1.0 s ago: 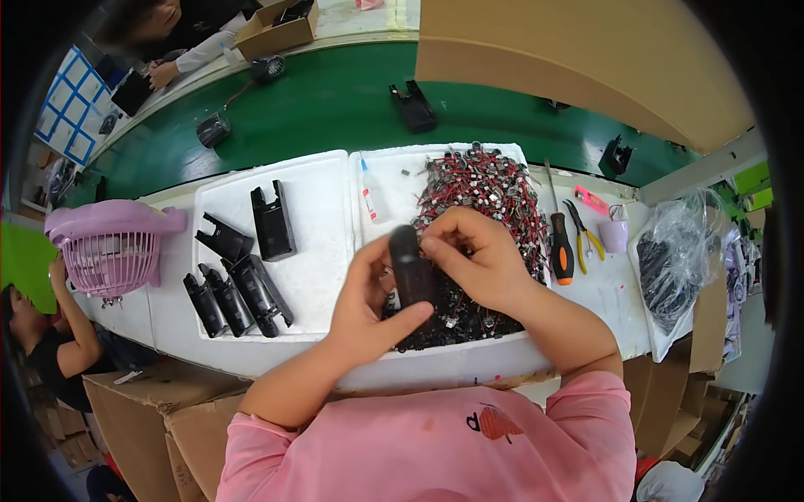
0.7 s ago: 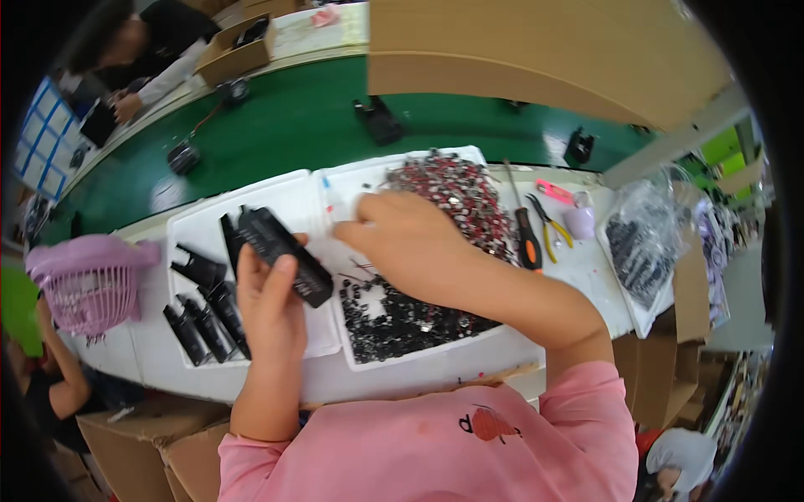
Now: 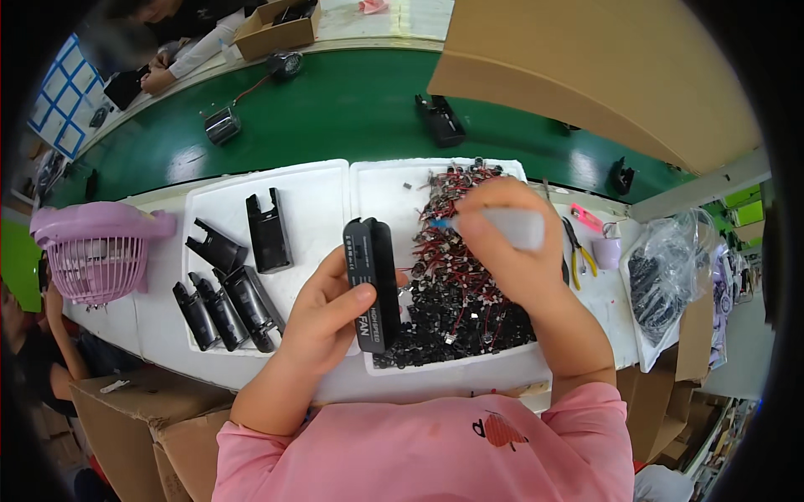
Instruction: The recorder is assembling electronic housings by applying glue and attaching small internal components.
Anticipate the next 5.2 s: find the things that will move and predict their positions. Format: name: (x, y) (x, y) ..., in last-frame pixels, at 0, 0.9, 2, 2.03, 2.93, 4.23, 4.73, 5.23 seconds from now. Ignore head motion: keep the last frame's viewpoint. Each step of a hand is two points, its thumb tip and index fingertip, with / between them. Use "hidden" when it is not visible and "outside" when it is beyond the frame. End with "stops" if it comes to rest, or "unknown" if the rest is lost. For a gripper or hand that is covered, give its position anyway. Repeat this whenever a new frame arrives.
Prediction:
black plastic fan housing: (372, 284) (392, 286) (345, 261) (346, 261) (364, 273) (397, 302) stops
glue bottle with blue tip: (502, 228) (481, 263) (367, 198) stops
small component with red wires: hidden hidden (390, 269) (390, 269) (395, 290) (403, 269) (399, 270) (393, 258)
left hand: (370, 288)/(379, 244) (384, 309)/(390, 252) (327, 255)/(345, 231) (328, 255)/(346, 231) (334, 264)/(370, 248) (362, 297)/(407, 268) (368, 290)/(409, 267) (381, 286)/(408, 266)
right hand: (453, 224)/(460, 211) (435, 265)/(433, 245) (403, 263)/(414, 250) (402, 275)/(413, 259) (415, 271)/(407, 261) (425, 276)/(426, 272) (418, 277)/(421, 274) (413, 279)/(409, 278)

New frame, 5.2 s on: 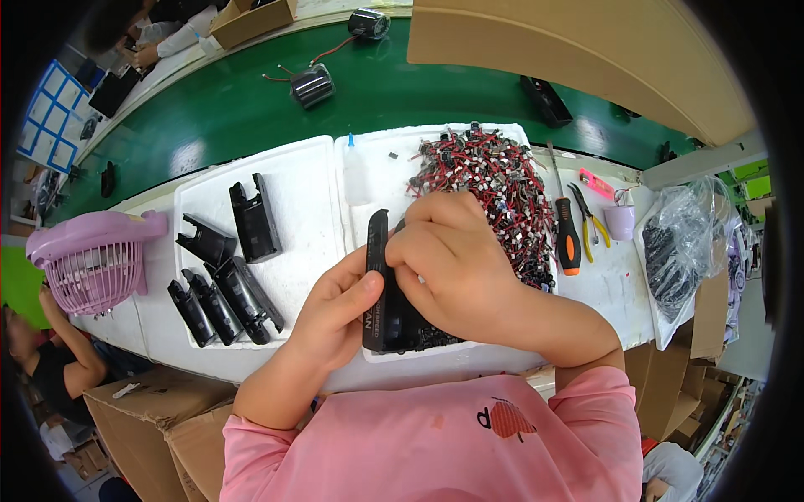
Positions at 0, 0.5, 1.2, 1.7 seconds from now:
black plastic fan housing: (386, 291) (359, 270) (407, 85) (427, 104)
black plastic fan housing: (255, 220) (255, 220) (271, 201) (296, 208)
left hand: (370, 269)/(402, 245) (331, 240)/(379, 221) (284, 222)/(255, 197) (285, 216)/(263, 183)
right hand: (407, 259)/(399, 260) (402, 324)/(397, 275) (401, 146)/(411, 138) (413, 338)/(393, 313)

